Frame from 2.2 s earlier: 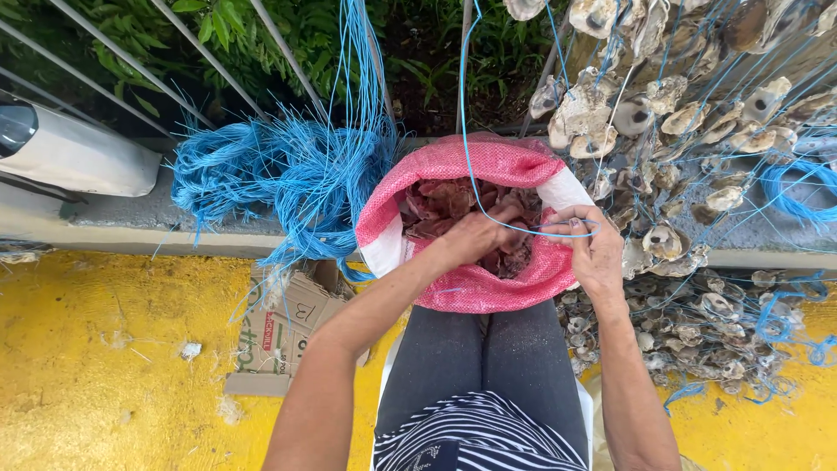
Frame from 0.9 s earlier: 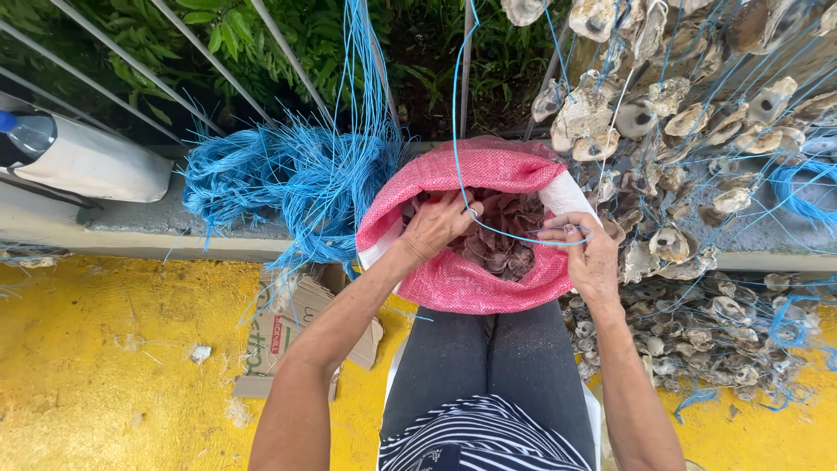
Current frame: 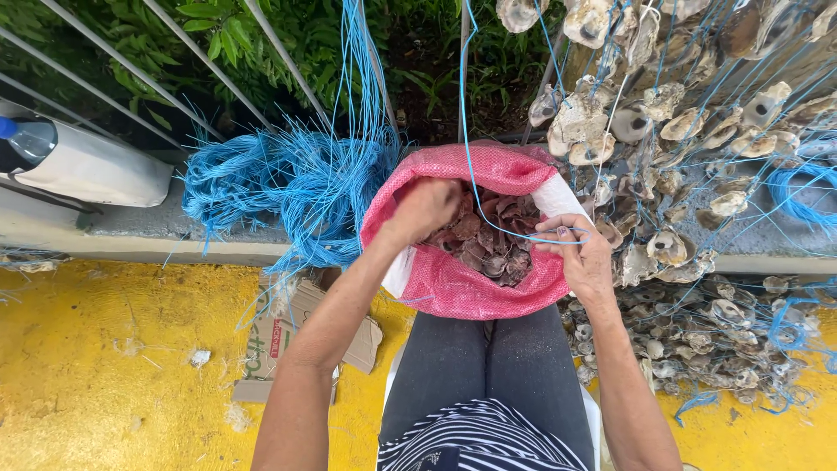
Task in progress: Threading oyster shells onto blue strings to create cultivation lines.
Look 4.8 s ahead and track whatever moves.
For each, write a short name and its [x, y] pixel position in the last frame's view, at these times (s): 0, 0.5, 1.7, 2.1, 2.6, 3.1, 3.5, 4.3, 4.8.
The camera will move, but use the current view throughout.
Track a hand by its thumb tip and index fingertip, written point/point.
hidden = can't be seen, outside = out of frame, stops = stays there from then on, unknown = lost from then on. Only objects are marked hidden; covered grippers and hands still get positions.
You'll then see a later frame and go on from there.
single blue string: [468, 160] [467, 161] [487, 156] [483, 157] [483, 159] [505, 153] [480, 156] [483, 154] [438, 171]
left hand: [446, 201]/[447, 207] [454, 231]/[473, 210] [491, 223]/[507, 206] [480, 214]/[454, 206] [464, 217]/[456, 215] [453, 222]/[466, 214] [475, 239]/[475, 230] [491, 219]/[488, 199] [467, 210]/[474, 205]
right hand: [562, 226]/[547, 224] [553, 229]/[538, 226] [568, 222]/[554, 219] [566, 222]/[552, 218] [550, 222]/[537, 221] [546, 226]/[536, 219] [562, 220]/[551, 216] [575, 214]/[564, 211] [575, 201]/[560, 196]

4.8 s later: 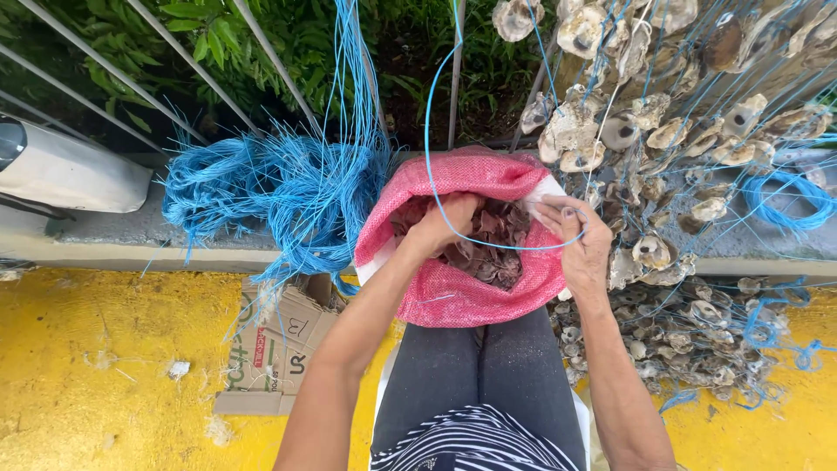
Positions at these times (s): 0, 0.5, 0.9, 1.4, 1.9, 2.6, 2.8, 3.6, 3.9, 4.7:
pink woven sack: [466, 237] [474, 211] [474, 218] [473, 223] [473, 223] [470, 225] [465, 227] [473, 230] stops
single blue string: [430, 177] [412, 166] [416, 165] [417, 164] [428, 163] [417, 164] [412, 164] [495, 117] [444, 155] [434, 180]
left hand: [458, 215]/[465, 210] [469, 156]/[478, 124] [489, 170]/[492, 154] [496, 168]/[499, 155] [492, 188]/[500, 188] [508, 179]/[512, 179] [509, 174]/[516, 166] [489, 206]/[488, 196] [467, 185]/[492, 183] [481, 204]/[480, 203]
right hand: [566, 207]/[551, 202] [551, 162]/[541, 160] [555, 168]/[541, 164] [557, 170]/[540, 167] [561, 171]/[544, 171] [563, 176]/[547, 169] [558, 176]/[542, 173] [562, 184]/[554, 177] [554, 201]/[551, 199] [554, 217]/[554, 209]

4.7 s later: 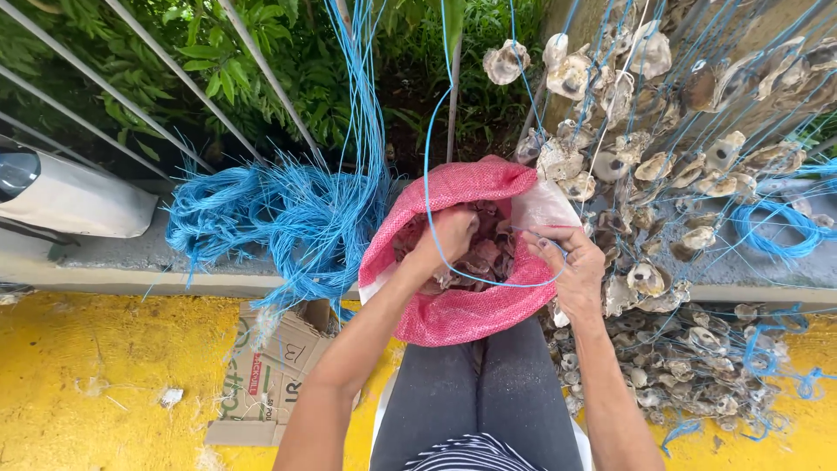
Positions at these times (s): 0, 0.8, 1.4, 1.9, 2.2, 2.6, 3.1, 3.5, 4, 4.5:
single blue string: [428, 207] [432, 194] [432, 201] [425, 204] [414, 203] [412, 201] [409, 208] [412, 204] [417, 200] [478, 197]
round pale oyster shell: hidden hidden [450, 218] [414, 256] [446, 275] stops
left hand: [473, 229]/[473, 228] [495, 205]/[495, 197] [436, 214]/[432, 207] [421, 220]/[421, 206] [438, 228]/[434, 227] [482, 229]/[496, 211] [465, 242]/[448, 235] [450, 258]/[459, 245] [444, 261]/[451, 250] [438, 263]/[438, 259]
right hand: [541, 242]/[541, 234] [548, 237]/[546, 230] [547, 232]/[544, 227] [548, 231]/[546, 226] [543, 231]/[542, 226] [543, 235]/[540, 228] [532, 236]/[528, 229] [530, 235]/[527, 228] [526, 240]/[521, 235] [531, 241]/[523, 234]

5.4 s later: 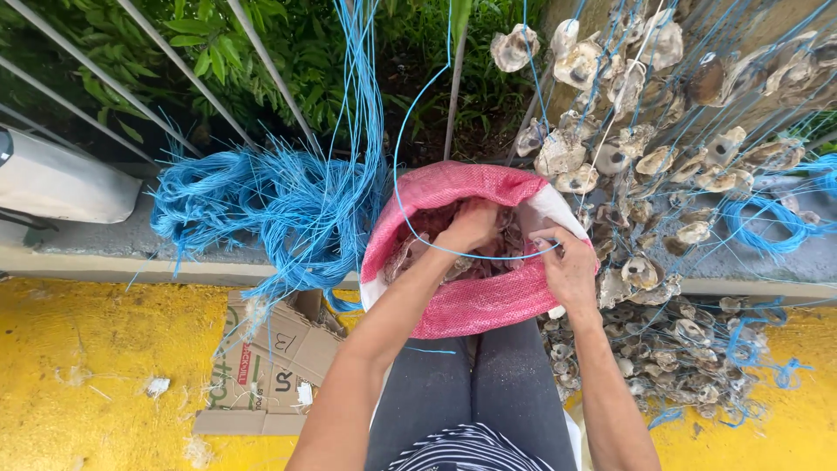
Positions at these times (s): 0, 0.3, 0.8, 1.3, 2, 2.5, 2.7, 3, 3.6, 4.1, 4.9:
single blue string: [396, 190] [413, 190] [412, 192] [455, 193] [431, 195] [424, 196] [414, 195] [413, 196] [413, 194] [410, 194] [402, 193]
left hand: [493, 222]/[494, 204] [507, 220]/[502, 201] [485, 232]/[491, 209] [466, 227]/[460, 219] [504, 222]/[500, 215] [469, 269]/[463, 237] [478, 227]/[476, 218] [497, 214]/[493, 192] [493, 228]/[493, 206] [491, 237]/[490, 220] [484, 218]/[490, 206]
right hand: [539, 243]/[537, 235] [547, 239]/[542, 231] [541, 234]/[536, 228] [559, 230]/[546, 219] [564, 230]/[549, 223] [562, 227]/[547, 221] [564, 224]/[549, 214] [567, 223]/[552, 213] [568, 222]/[552, 214] [564, 222]/[548, 213] [568, 218]/[553, 204]

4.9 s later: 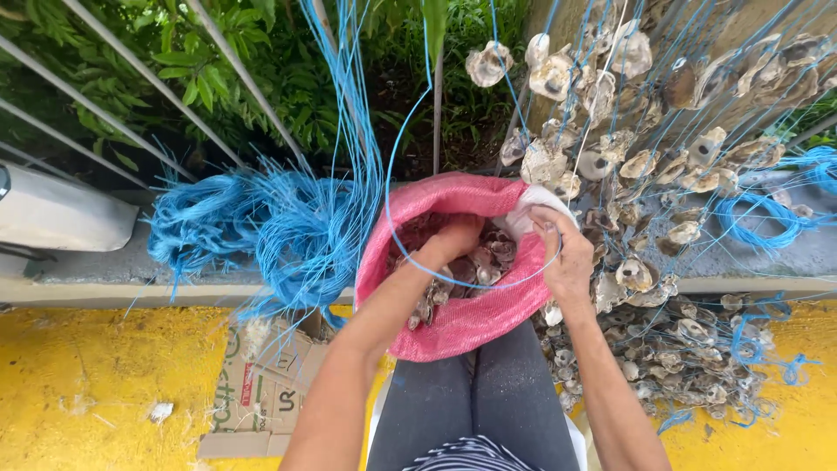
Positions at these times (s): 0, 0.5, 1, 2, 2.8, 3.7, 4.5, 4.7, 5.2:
single blue string: [387, 209] [357, 215] [379, 200] [395, 204] [488, 166] [413, 186] [465, 180] [574, 161] [453, 195]
ragged white oyster shell: hidden hidden hidden hidden [471, 269] [475, 256] [466, 252] [460, 259] hidden
left hand: [474, 228]/[480, 215] [484, 205]/[488, 195] [482, 207]/[485, 199] [463, 282]/[471, 271] [468, 248]/[464, 245] [463, 253]/[461, 240] [478, 267]/[466, 238] [455, 247]/[465, 241] [464, 241]/[470, 231]
right hand: [551, 226]/[536, 212] [509, 232]/[493, 222] [522, 207]/[509, 200] [509, 245]/[497, 239] [532, 251]/[525, 244] [506, 259]/[504, 251] [499, 255]/[499, 245] [519, 251]/[514, 240] [541, 251]/[528, 242]

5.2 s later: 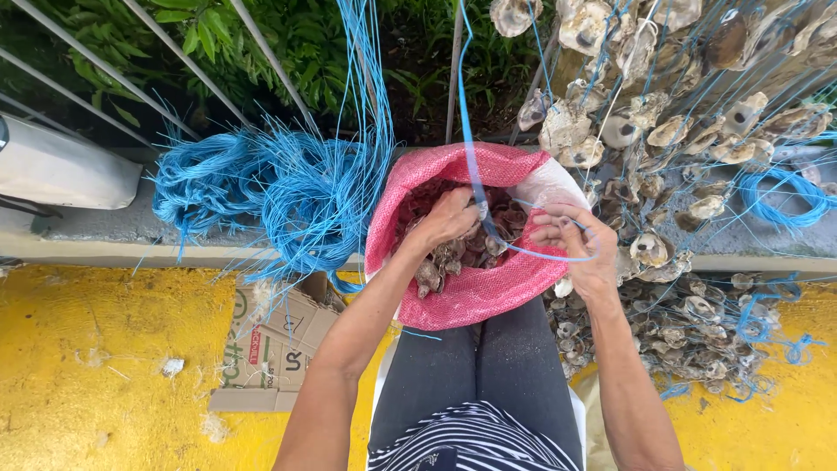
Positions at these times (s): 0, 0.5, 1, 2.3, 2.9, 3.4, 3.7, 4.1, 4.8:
single blue string: [471, 157] [425, 171] [420, 166] [442, 161] [452, 147] [403, 174] [386, 163] [319, 167] [395, 85]
small white oyster shell: hidden hidden hidden hidden [487, 222] [492, 224] [491, 215] [482, 231] [395, 160]
left hand: [478, 207]/[485, 197] [491, 190]/[493, 174] [489, 174]/[489, 153] [483, 207]/[480, 201] [484, 226]/[479, 216] [489, 229]/[484, 213] [493, 221]/[485, 193] [483, 220]/[489, 208] [387, 112]/[411, 83]
right hand: [561, 219]/[547, 210] [564, 223]/[554, 217] [552, 227]/[542, 220] [557, 218]/[542, 212] [564, 216]/[543, 206] [548, 237]/[533, 217] [526, 243]/[520, 219] [494, 234]/[491, 195] [517, 208]/[506, 196]

